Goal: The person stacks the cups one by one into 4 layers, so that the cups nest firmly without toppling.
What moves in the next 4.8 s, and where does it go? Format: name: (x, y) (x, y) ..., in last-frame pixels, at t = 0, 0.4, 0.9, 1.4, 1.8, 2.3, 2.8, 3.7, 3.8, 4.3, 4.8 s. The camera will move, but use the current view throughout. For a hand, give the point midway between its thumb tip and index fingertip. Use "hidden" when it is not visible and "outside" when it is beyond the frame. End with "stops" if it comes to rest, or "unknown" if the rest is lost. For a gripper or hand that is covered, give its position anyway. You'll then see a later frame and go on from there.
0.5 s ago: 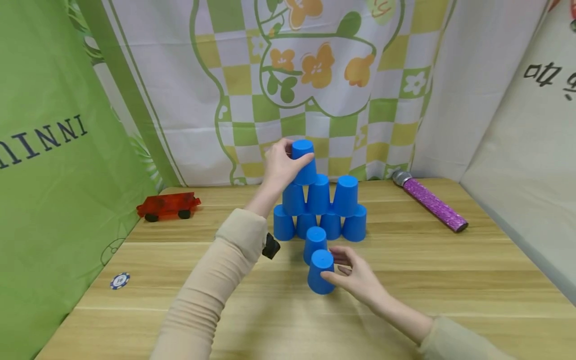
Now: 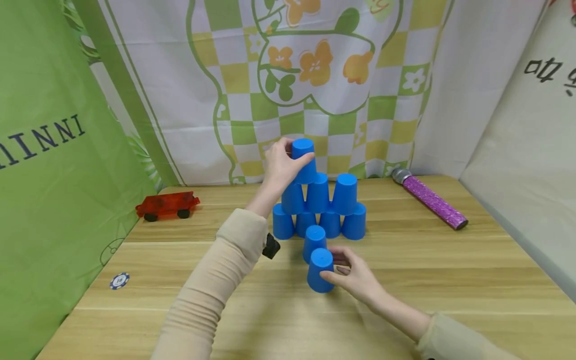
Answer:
blue plastic cup: (320, 271) (321, 271) (321, 271) (340, 251) (373, 202) (361, 151) (340, 151) (334, 161) stops
left hand: (309, 150) (307, 149) (292, 165) (276, 185) (274, 195) (295, 212) (307, 223) (320, 233) (320, 233) (321, 233) (311, 227)
right hand: (327, 258) (326, 258) (325, 258) (348, 235) (382, 188) (369, 138) (346, 138) (340, 149) (340, 149) (340, 148) (359, 143)

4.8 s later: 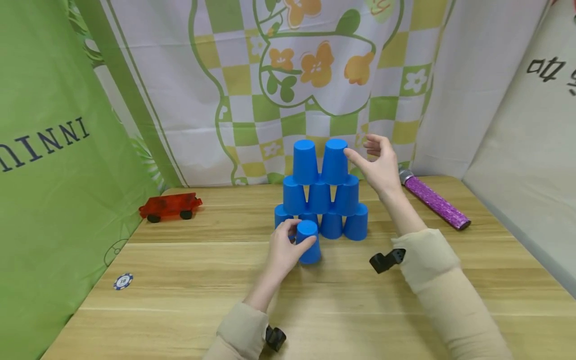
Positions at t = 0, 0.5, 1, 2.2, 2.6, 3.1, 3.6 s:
blue plastic cup: (308, 242) (284, 212) (275, 161) (311, 111) (320, 114) (322, 122) (321, 122)
left hand: (312, 227) (288, 197) (278, 143) (315, 93) (325, 97) (325, 105) (324, 106)
right hand: (360, 144) (382, 172) (370, 210) (360, 215) stops

